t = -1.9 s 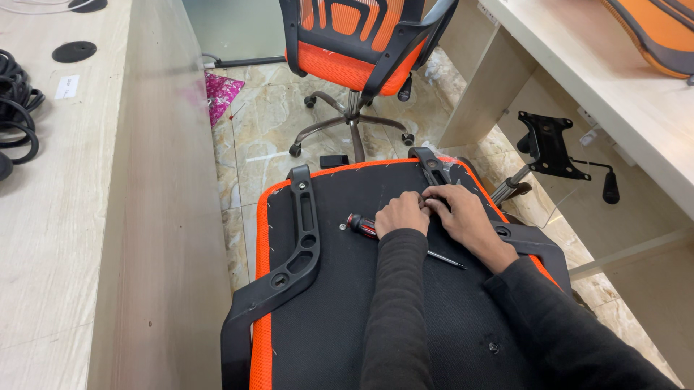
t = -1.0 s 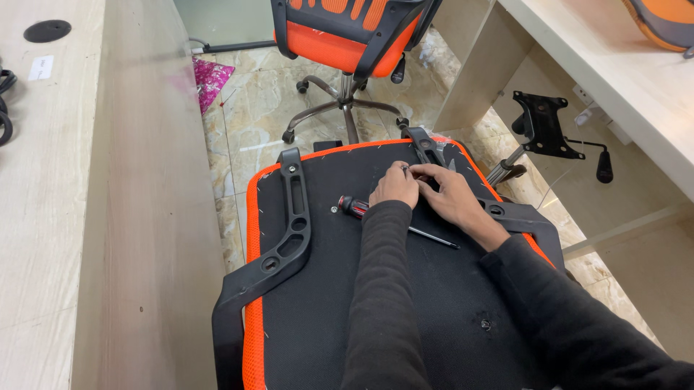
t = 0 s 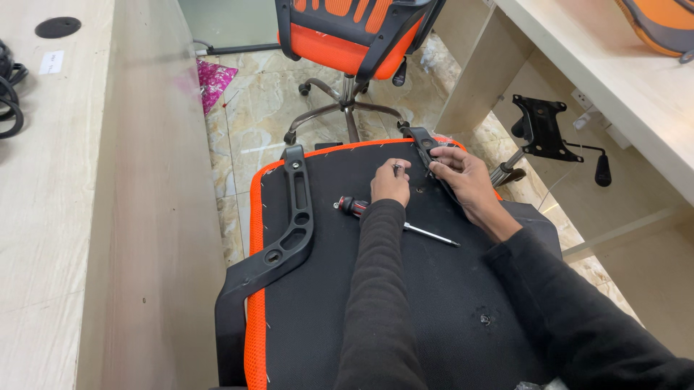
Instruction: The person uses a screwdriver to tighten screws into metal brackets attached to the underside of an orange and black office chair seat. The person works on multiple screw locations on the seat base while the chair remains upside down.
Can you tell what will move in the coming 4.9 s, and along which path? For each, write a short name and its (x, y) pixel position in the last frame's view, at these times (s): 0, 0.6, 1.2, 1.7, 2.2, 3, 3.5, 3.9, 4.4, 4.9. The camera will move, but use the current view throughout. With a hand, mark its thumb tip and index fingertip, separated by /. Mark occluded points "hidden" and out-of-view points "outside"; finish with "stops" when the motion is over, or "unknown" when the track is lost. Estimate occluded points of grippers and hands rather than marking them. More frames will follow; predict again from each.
left hand: (401, 164)/(408, 166) (403, 172)/(401, 176) (408, 181)/(401, 181) (412, 188)/(404, 183) (410, 183)/(403, 189) (408, 177)/(398, 181) (405, 176)/(394, 177) (406, 176)/(397, 177) (408, 176)/(401, 178) (408, 177)/(402, 180)
right hand: (433, 166)/(431, 153) (422, 183)/(423, 169) (420, 187)/(418, 175) (418, 186)/(416, 176) (421, 186)/(419, 179) (421, 187)/(421, 173) (423, 188)/(418, 179) (426, 190)/(422, 181) (422, 188)/(426, 183) (423, 194)/(417, 177)

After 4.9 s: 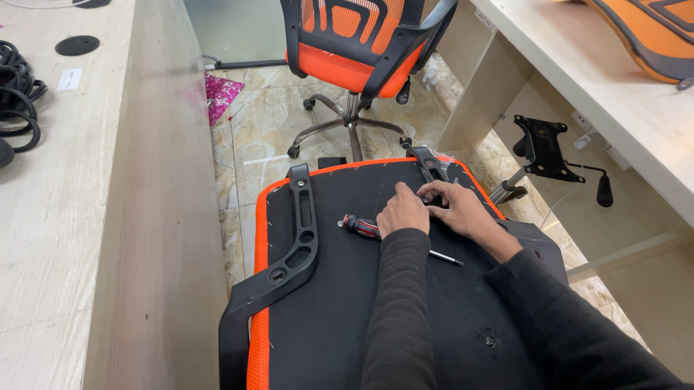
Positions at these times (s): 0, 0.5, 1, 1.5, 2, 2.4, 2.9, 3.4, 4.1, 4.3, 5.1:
red and black screwdriver: (371, 230) (371, 230) (371, 230) (371, 230) (371, 230) (371, 230) (371, 230) (358, 223) (474, 153) (475, 161) (462, 153)
left hand: (413, 195)/(406, 198) (419, 194)/(412, 196) (416, 192)/(413, 197) (414, 192)/(411, 196) (416, 192)/(413, 197) (414, 190)/(411, 196) (412, 189)/(409, 193) (385, 174)/(393, 173) (429, 195)/(418, 187) (434, 201)/(427, 200) (431, 203)/(421, 201)
right hand: (427, 211)/(421, 194) (430, 207)/(426, 199) (424, 204)/(429, 200) (425, 210)/(422, 195) (427, 206)/(426, 198) (426, 207)/(428, 199) (426, 209)/(422, 200) (405, 243)/(407, 229) (469, 163)/(459, 157) (469, 167)/(461, 165) (440, 176)/(442, 170)

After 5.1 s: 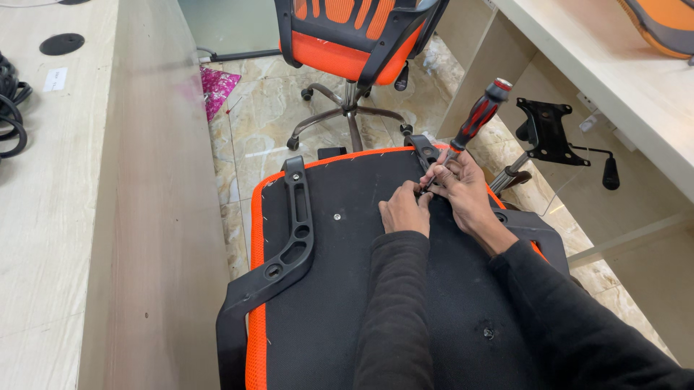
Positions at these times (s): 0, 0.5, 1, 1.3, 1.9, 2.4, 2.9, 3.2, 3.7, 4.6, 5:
red and black screwdriver: (459, 142) (443, 142) (444, 142) (438, 141) (438, 141) (441, 142) (438, 146) (442, 141) (436, 141) (440, 147) (439, 148)
right hand: (437, 167)/(439, 160) (424, 170)/(431, 172) (426, 169)/(429, 171) (429, 168)/(421, 168) (429, 168)/(421, 167) (429, 169)/(420, 167) (427, 170)/(418, 171) (428, 170)/(424, 169) (426, 170)/(420, 168) (426, 171)/(422, 171) (423, 172)/(425, 173)

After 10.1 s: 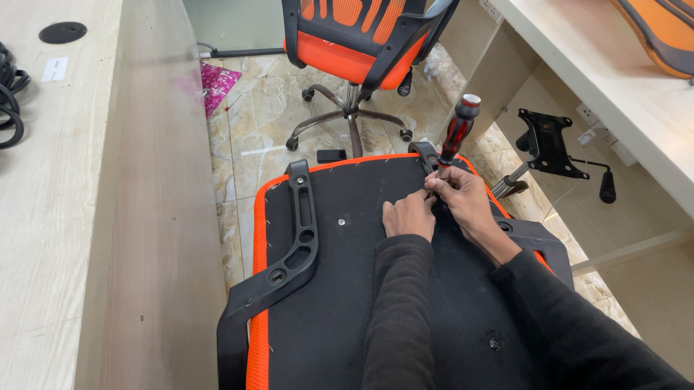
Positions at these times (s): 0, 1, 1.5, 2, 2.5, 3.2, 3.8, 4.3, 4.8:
red and black screwdriver: (447, 155) (443, 158) (430, 155) (442, 158) (442, 161) (441, 162) (438, 162) (443, 158) (433, 160)

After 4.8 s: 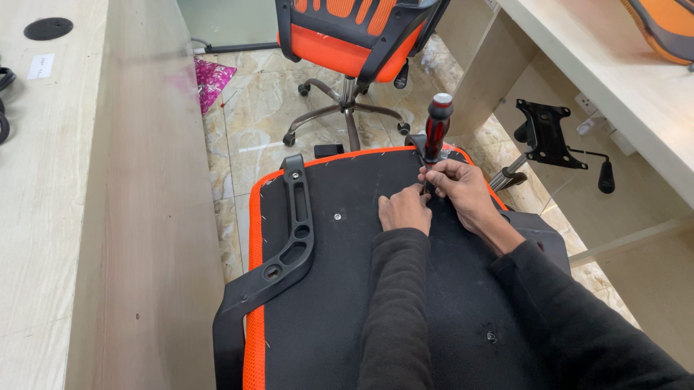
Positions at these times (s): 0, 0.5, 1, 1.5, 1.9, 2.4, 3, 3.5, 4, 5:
red and black screwdriver: (430, 154) (431, 156) (440, 157) (438, 154) (435, 148) (436, 151) (436, 150) (427, 148) (389, 149) (352, 160)
left hand: (424, 196)/(423, 196) (425, 199)/(424, 198) (425, 197)/(425, 195) (430, 193)/(424, 196) (425, 195)/(423, 196) (425, 192)/(424, 193) (426, 192)/(422, 193) (423, 193)/(420, 196) (349, 204)/(350, 203) (326, 211)/(327, 202)
right hand: (427, 173)/(424, 173) (425, 177)/(423, 173) (428, 177)/(424, 174) (427, 173)/(430, 175) (430, 171)/(426, 171) (430, 164)/(426, 154) (430, 152)/(426, 145) (423, 171)/(416, 171) (377, 169)/(374, 169) (345, 192)/(343, 192)

